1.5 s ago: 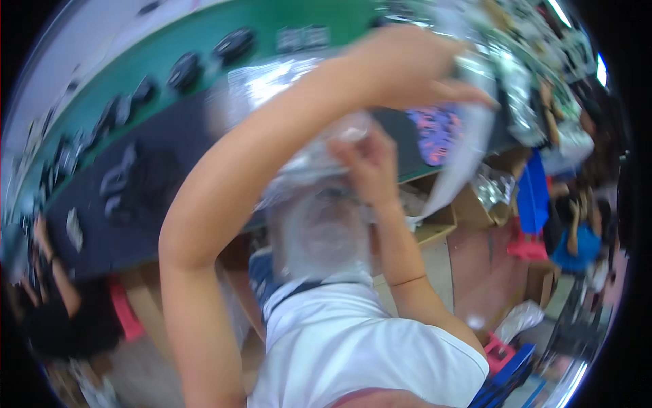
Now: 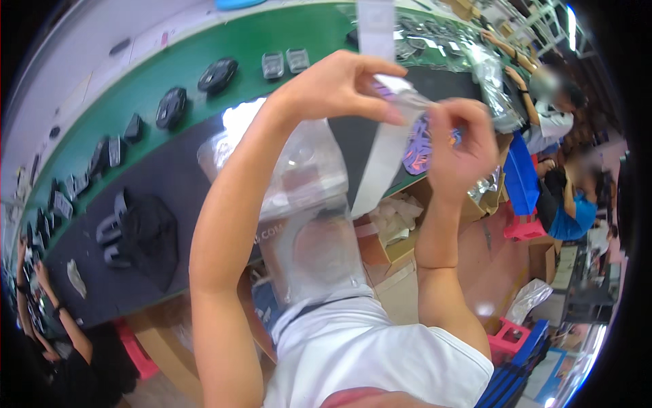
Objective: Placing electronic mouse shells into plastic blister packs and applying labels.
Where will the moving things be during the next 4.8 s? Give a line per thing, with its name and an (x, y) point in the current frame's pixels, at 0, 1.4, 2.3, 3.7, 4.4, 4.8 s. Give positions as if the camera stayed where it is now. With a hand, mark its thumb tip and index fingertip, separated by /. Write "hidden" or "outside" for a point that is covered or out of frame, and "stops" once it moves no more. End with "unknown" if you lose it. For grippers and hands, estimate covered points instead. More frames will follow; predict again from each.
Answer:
long white label backing strip: (391, 107) (386, 136) (394, 113) (376, 86) (379, 97) (394, 125)
white square label: (410, 99) (319, 224) (321, 220) hidden hidden hidden
white square label: hidden hidden hidden hidden (389, 76) (375, 221)
left hand: (397, 103)/(398, 80) (415, 44)/(399, 51) (390, 29)/(383, 59) (385, 73)/(385, 42) (365, 71)/(368, 75) (365, 17)/(390, 43)
right hand: (433, 107)/(448, 108) (332, 257)/(320, 217) (343, 243)/(339, 217) (382, 162)/(393, 142) (408, 84)/(423, 86) (383, 209)/(391, 208)

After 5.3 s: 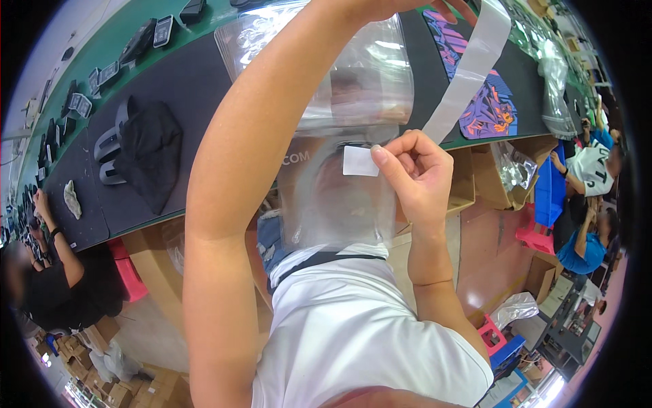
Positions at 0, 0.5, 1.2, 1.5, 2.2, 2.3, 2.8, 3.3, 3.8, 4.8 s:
long white label backing strip: (473, 66) (482, 63) (484, 18) (482, 6) hidden (556, 58) (445, 7) (447, 21) (444, 23) (462, 50)
white square label: (360, 161) (361, 155) (367, 146) (367, 146) hidden hidden hidden hidden hidden hidden
white square label: hidden hidden hidden hidden hidden hidden hidden hidden outside (361, 160)
right hand: (376, 149)/(385, 152) (372, 143)/(383, 140) (388, 244)/(366, 209) (365, 157)/(389, 102) (376, 85)/(387, 63) (381, 80)/(385, 59) (384, 97)/(398, 65) (472, 8)/outside (478, 1)/outside (377, 154)/(390, 153)

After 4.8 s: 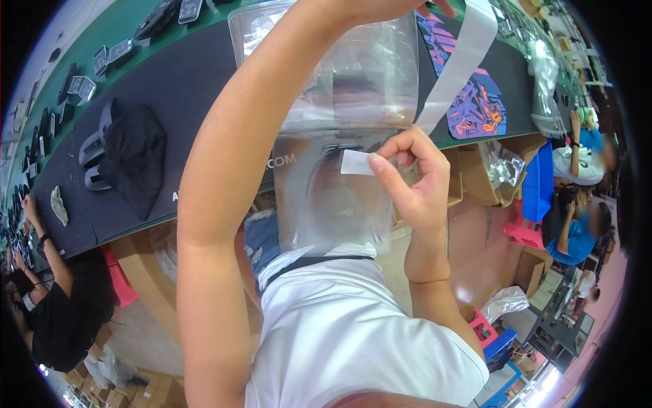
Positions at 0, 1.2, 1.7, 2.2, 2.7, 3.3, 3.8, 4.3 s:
long white label backing strip: (464, 56) (446, 71) outside outside stops
stack of clear blister packs: (341, 131) (341, 131) (341, 131) (327, 92) (333, 120) (333, 122) (327, 127) (327, 127)
white square label: (357, 162) (356, 148) (353, 145) hidden hidden hidden hidden hidden
clear plastic blister pack: hidden hidden hidden hidden hidden hidden (343, 70) (329, 97)
left hand: outside outside (467, 68)/(441, 42) (433, 262)/(470, 251) (326, 46)/outside (315, 67)/(299, 21) (319, 95)/(324, 67) (297, 125)/(287, 84)
right hand: (374, 157)/(387, 156) (360, 235)/(356, 163) (398, 139)/(411, 104) (374, 116)/(356, 108) (375, 99)/(365, 95) (408, 34)/(411, 2) (397, 78)/(401, 61) (375, 89)/(389, 79)

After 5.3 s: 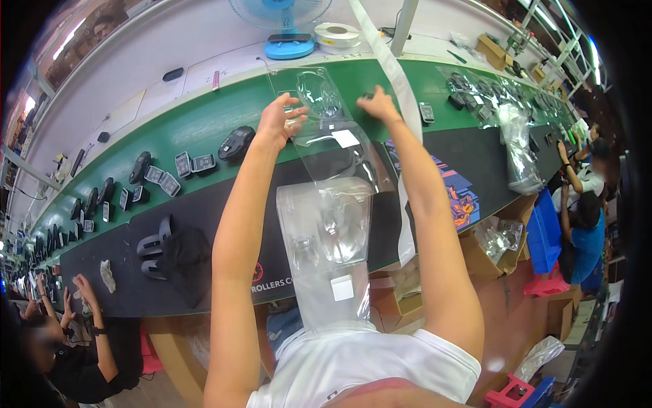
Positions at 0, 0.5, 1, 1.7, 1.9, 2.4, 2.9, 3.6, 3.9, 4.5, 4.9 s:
clear plastic blister pack: (331, 128) (355, 133) (395, 110) (408, 123) (408, 123) (408, 123) (408, 123) (408, 123) (408, 123) (408, 123) (391, 110)
black computer mouse: (371, 104) (338, 92) (387, 79) (398, 102) (398, 102) (398, 102) (398, 102) (398, 102) (398, 102) (398, 102) (393, 94)
clear plastic blister pack: hidden hidden hidden hidden hidden (334, 228) (338, 241) (353, 226) (368, 159) (342, 108) (353, 104)
black computer mouse: (327, 126) (327, 126) (327, 126) (347, 120) (339, 118) (392, 112) (334, 196) (342, 192) (361, 126) (339, 86) (342, 81)
left hand: (290, 91)/(300, 98) (303, 86)/(316, 94) (302, 156)/(301, 135) (316, 233)/(300, 232) (322, 236)/(305, 242) (301, 211)/(311, 201) (296, 198)/(302, 188) (288, 185)/(301, 179) (291, 183)/(299, 163) (316, 222)/(322, 213) (305, 225)/(313, 216)
right hand: (361, 101)/(380, 84) (339, 86)/(352, 65) (404, 97)/(401, 84) (349, 108)/(356, 85) (328, 121)/(340, 94) (377, 105)/(389, 76) (321, 243)/(313, 191) (370, 210)/(379, 165) (395, 152)/(389, 130) (355, 89)/(357, 79) (392, 110)/(402, 87)

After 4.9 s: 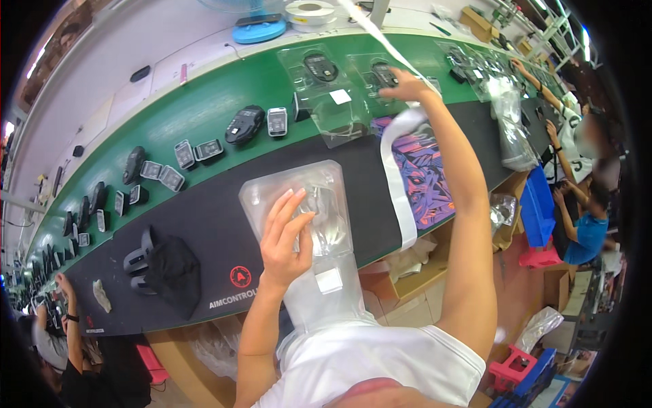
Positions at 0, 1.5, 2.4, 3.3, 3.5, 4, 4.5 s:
clear plastic blister pack: (387, 92) (405, 76) stops
black computer mouse: (385, 75) (391, 56) stops
clear plastic blister pack: hidden hidden (311, 262) (201, 134) (196, 126) (214, 140) (204, 152)
black computer mouse: (243, 124) (243, 124) (243, 124) (254, 110) (256, 107) (251, 50) (212, 122)
left hand: (302, 222)/(310, 212) (279, 221)/(268, 192) (292, 292)/(290, 277) (179, 147)/(188, 135) (170, 131)/(190, 120) (174, 128)/(205, 126) (173, 129)/(196, 129)
right hand: (382, 92)/(390, 68) (344, 197)/(345, 150) (337, 252)/(344, 257) (241, 143)/(256, 111) (239, 127)/(260, 92) (223, 78)/(248, 42) (205, 157)/(194, 113)

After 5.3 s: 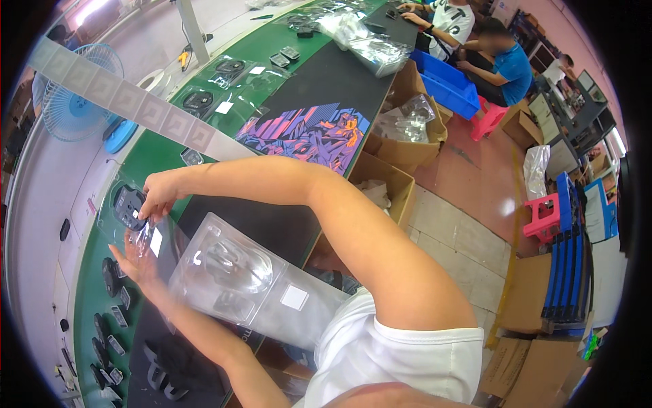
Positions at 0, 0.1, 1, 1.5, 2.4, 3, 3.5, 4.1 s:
clear plastic blister pack: (146, 233) (146, 232) (155, 187) (181, 180) (177, 178) (177, 178) hidden hidden
black computer mouse: (129, 206) (129, 208) (143, 172) (146, 169) (156, 160) (156, 160) hidden hidden
clear plastic blister pack: hidden hidden hidden hidden hidden (238, 277) (195, 278) (109, 262)
left hand: (111, 243)/(129, 225) (110, 245)/(127, 226) (155, 256)/(155, 233) (202, 260)/(190, 241) (214, 290)/(189, 259) (225, 297)/(209, 257) (191, 325)/(160, 247) (96, 290)/(85, 289)
right hand: (140, 219)/(146, 214) (140, 218)/(146, 215) (154, 171)/(158, 168) (146, 188)/(146, 178) (228, 272)/(201, 252) (234, 267)/(220, 253) (206, 221)/(196, 207) (59, 195)/(68, 184)

